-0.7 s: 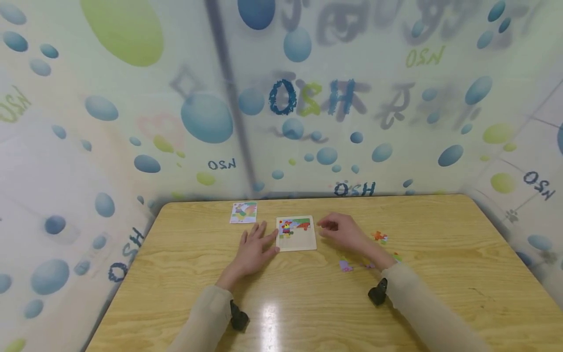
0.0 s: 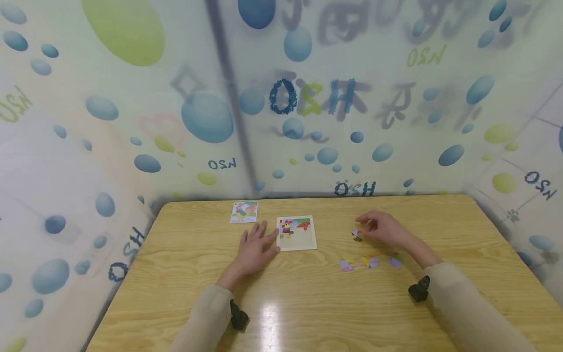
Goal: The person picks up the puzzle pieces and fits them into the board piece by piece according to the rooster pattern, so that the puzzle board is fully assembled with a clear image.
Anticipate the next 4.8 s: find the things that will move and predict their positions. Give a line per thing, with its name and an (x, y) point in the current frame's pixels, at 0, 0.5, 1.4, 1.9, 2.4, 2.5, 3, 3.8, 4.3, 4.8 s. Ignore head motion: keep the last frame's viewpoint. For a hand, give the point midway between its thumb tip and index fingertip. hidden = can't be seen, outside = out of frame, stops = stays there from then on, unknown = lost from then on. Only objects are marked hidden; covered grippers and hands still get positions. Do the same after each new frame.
green and blue puzzle piece: (357, 236) (357, 234) (358, 233) (328, 230) (302, 228) (298, 228) (293, 230) stops
right hand: (353, 229) (352, 233) (353, 231) (325, 227) (300, 225) (297, 225) (290, 228) stops

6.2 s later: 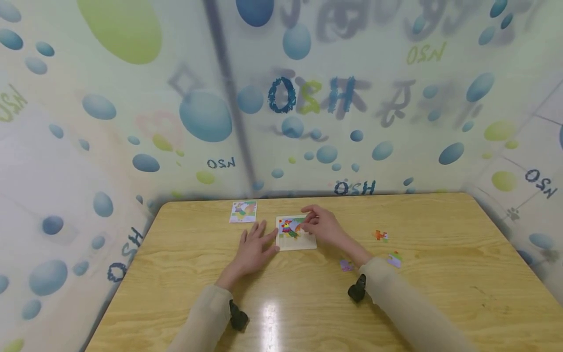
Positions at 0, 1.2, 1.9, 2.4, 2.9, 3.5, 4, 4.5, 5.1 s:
orange and red puzzle piece: (382, 236) (382, 236) (382, 235) (381, 235) (381, 234) (380, 234) (380, 233) (358, 229) (323, 228)
right hand: (297, 219) (377, 230) (380, 233) (378, 234) (375, 232) (373, 234) (373, 233) (353, 229) (318, 227)

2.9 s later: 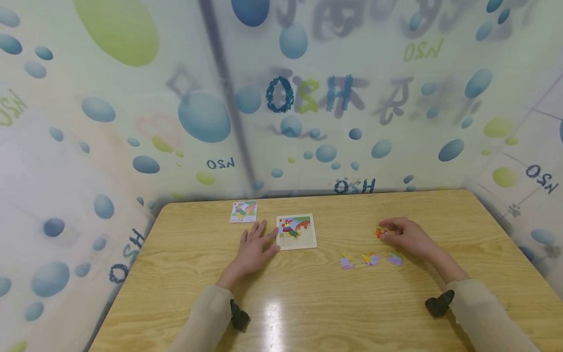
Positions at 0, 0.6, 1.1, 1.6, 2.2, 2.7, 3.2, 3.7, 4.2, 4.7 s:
orange and red puzzle piece: (381, 232) (380, 232) (380, 231) (358, 228) (323, 227) (306, 226) (302, 229) stops
right hand: (376, 231) (374, 233) (373, 231) (353, 227) (318, 226) (303, 225) (300, 228) stops

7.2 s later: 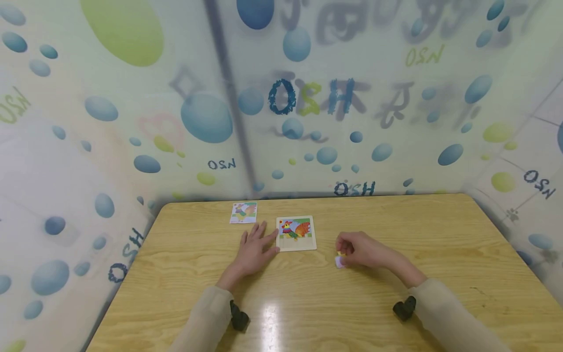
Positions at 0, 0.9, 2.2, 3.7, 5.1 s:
purple and pink puzzle piece: (340, 260) (300, 245) (284, 242) stops
right hand: (335, 257) (296, 244) (281, 238) (279, 240) (316, 250)

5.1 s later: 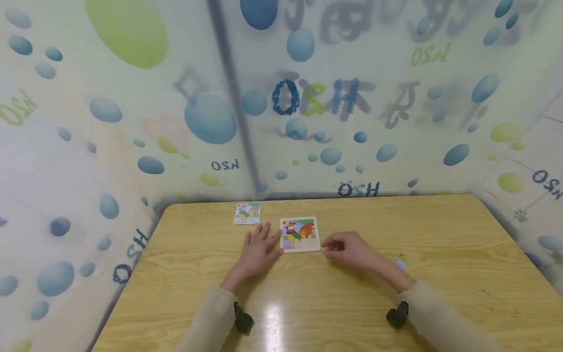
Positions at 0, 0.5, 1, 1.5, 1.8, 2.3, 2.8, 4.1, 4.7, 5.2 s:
yellow and purple puzzle piece: (375, 264) (375, 264) (375, 264) (374, 262) (372, 261) (355, 256) (326, 244) (298, 241) stops
right hand: (320, 251) (353, 249) (366, 256) (365, 263) (365, 262) (350, 254) (323, 243) (295, 241) stops

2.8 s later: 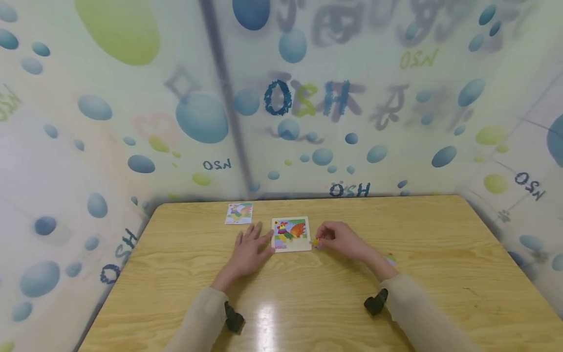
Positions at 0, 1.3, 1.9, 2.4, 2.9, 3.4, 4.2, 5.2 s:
yellow and purple puzzle piece: (317, 243) (289, 241) stops
right hand: (314, 242) (286, 241) (284, 242) (284, 242) (284, 243) (286, 242) (348, 242) (376, 259)

